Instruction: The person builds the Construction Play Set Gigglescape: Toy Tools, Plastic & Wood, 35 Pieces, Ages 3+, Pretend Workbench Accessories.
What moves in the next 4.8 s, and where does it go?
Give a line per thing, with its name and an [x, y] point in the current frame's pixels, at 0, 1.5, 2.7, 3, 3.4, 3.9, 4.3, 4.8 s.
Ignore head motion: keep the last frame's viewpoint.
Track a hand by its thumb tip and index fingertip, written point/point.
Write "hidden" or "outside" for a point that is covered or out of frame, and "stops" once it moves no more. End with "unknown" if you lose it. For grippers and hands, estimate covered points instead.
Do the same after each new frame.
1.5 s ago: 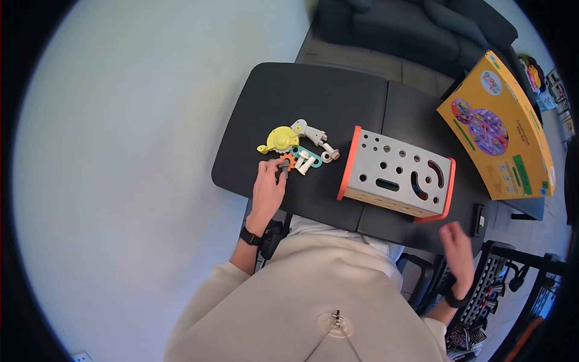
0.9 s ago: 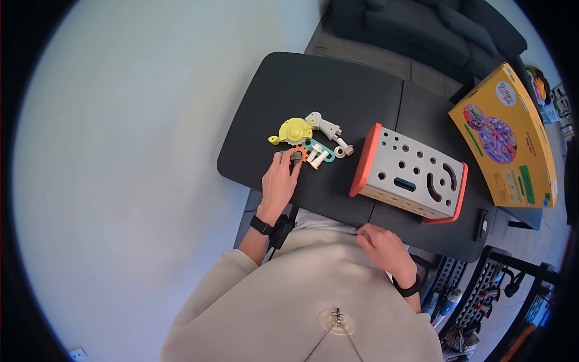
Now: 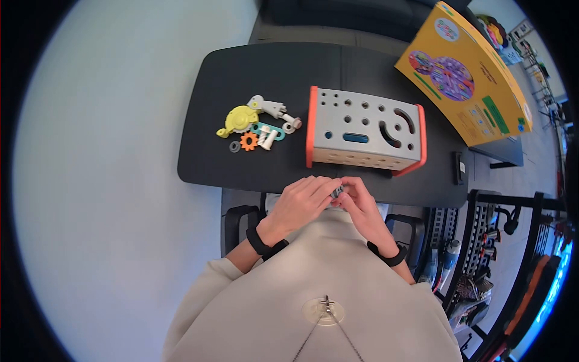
wooden toy toolbox with orange ends: [365, 130] [365, 130] [365, 130] [365, 130] [365, 131] [366, 130] [361, 109] [364, 133]
gray toy bolt: [337, 191] [379, 173] [382, 166] [382, 163] [382, 162] [382, 162] [396, 150] [386, 156]
gray toy nut: [234, 147] [234, 147] [236, 147] [235, 148] [235, 149] [266, 157] [277, 162] [306, 156]
left hand: [327, 194]/[335, 180] [236, 157]/[226, 141] [239, 151]/[232, 142] [237, 151]/[231, 144] [236, 151]/[228, 145] [265, 160]/[258, 152] [281, 166]/[277, 155] [303, 165]/[310, 146]
right hand: [341, 193]/[339, 181] [377, 183]/[383, 173] [383, 171]/[402, 148] [382, 171]/[394, 146] [389, 166]/[398, 141] [386, 165]/[397, 149] [395, 154]/[407, 138] [405, 155]/[383, 163]

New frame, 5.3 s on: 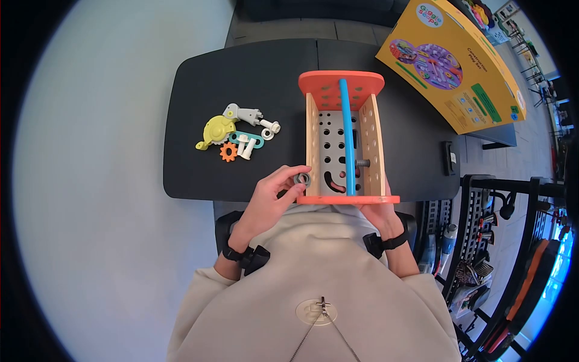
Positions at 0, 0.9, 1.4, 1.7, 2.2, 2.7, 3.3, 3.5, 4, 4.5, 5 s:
wooden toy toolbox with orange ends: [345, 140] [337, 151] [335, 150] [333, 150] [329, 149] stops
gray toy bolt: [363, 163] [354, 167] stops
gray toy nut: [302, 179] [326, 172] [339, 167] [345, 165] stops
left hand: [299, 184]/[307, 167] [322, 178]/[329, 166] [325, 164]/[330, 153] [336, 168]/[339, 157] [343, 169]/[344, 158] [342, 170]/[337, 159] [345, 174]/[341, 159] [345, 170]/[340, 158] [339, 170]/[335, 158] [343, 168]/[336, 159] [345, 170]/[337, 159]
right hand: [379, 163]/[357, 164] [370, 163]/[366, 165] [370, 162]/[364, 166] [371, 160]/[364, 160] [369, 162]/[362, 161] [368, 165]/[363, 160] stops

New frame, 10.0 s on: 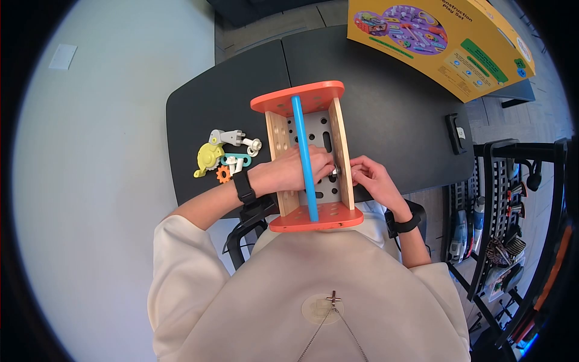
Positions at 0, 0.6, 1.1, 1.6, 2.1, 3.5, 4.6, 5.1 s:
wooden toy toolbox with orange ends: [305, 156] [304, 156] [305, 156] [305, 156] [306, 155] [317, 151] [319, 114] [316, 120]
gray toy bolt: hidden [333, 169] hidden hidden hidden [333, 174] [348, 157] [338, 159]
left hand: [332, 173]/[325, 161] [335, 163]/[329, 160] [335, 167]/[327, 162] [334, 169]/[328, 164] [336, 171]/[327, 166] [307, 172]/[305, 148] [291, 203]/[302, 178] [235, 184]/[234, 172]

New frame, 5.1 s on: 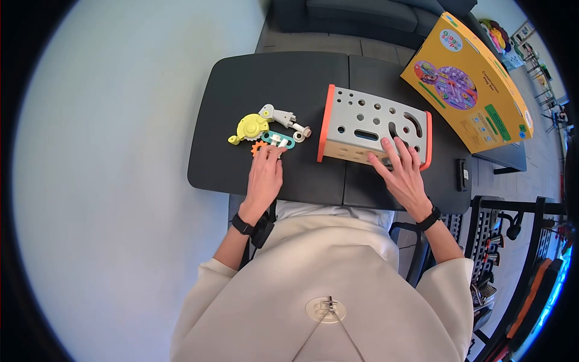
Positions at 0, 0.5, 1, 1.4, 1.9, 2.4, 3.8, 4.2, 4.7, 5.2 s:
white toy bolt: [274, 142] [274, 140] [298, 150] [335, 180] [313, 180] [290, 151] [276, 170] [282, 171] [314, 177] [348, 183]
orange toy gear: [258, 148] [258, 148] [258, 148] [258, 148] [258, 148] [258, 148] [258, 148] [256, 153] [295, 164] [346, 173]
left hand: [278, 159]/[283, 147] [278, 141]/[268, 133] [300, 156]/[294, 142] [329, 189]/[331, 175] [278, 157]/[277, 146] [272, 153]/[268, 145] [257, 159]/[247, 145] [261, 158]/[247, 147] [296, 174]/[285, 153] [341, 184]/[339, 162]
right hand: [390, 165]/[369, 152] [382, 179]/[385, 158] [343, 191]/[342, 176] [336, 188]/[337, 174] [317, 187]/[316, 176] [297, 163]/[292, 151] [287, 183]/[276, 170] [285, 182]/[280, 173] [318, 186]/[312, 174] [349, 190]/[350, 174]

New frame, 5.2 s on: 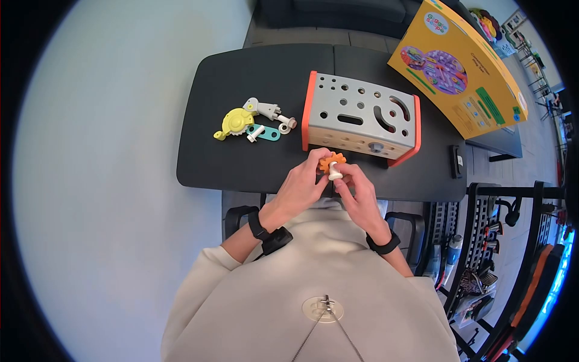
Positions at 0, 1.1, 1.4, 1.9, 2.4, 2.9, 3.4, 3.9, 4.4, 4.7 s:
white toy bolt: [335, 172] [342, 152] [342, 151] [344, 147] stops
white toy bolt: [256, 134] [256, 134] [256, 134] [256, 134] [256, 134] [256, 134] [256, 134] [254, 133] [276, 116] [294, 102]
orange toy gear: [332, 162] [341, 157] [342, 156] [344, 147] [344, 144] stops
left hand: [328, 173]/[325, 150] [336, 165]/[344, 124] [339, 160]/[342, 116] [338, 151]/[339, 118] [337, 146]/[338, 120] [338, 144]/[339, 120] [319, 135]/[321, 103] [250, 138]/[246, 125] [272, 125]/[269, 109] [287, 110]/[289, 95]
right hand: [336, 179]/[336, 162] [343, 163]/[347, 154] [343, 162]/[345, 153] [344, 158]/[343, 151] [345, 153]/[344, 150] [346, 151]/[346, 154] [361, 156]/[377, 125] [380, 149]/[379, 127] [380, 149]/[379, 127] unknown

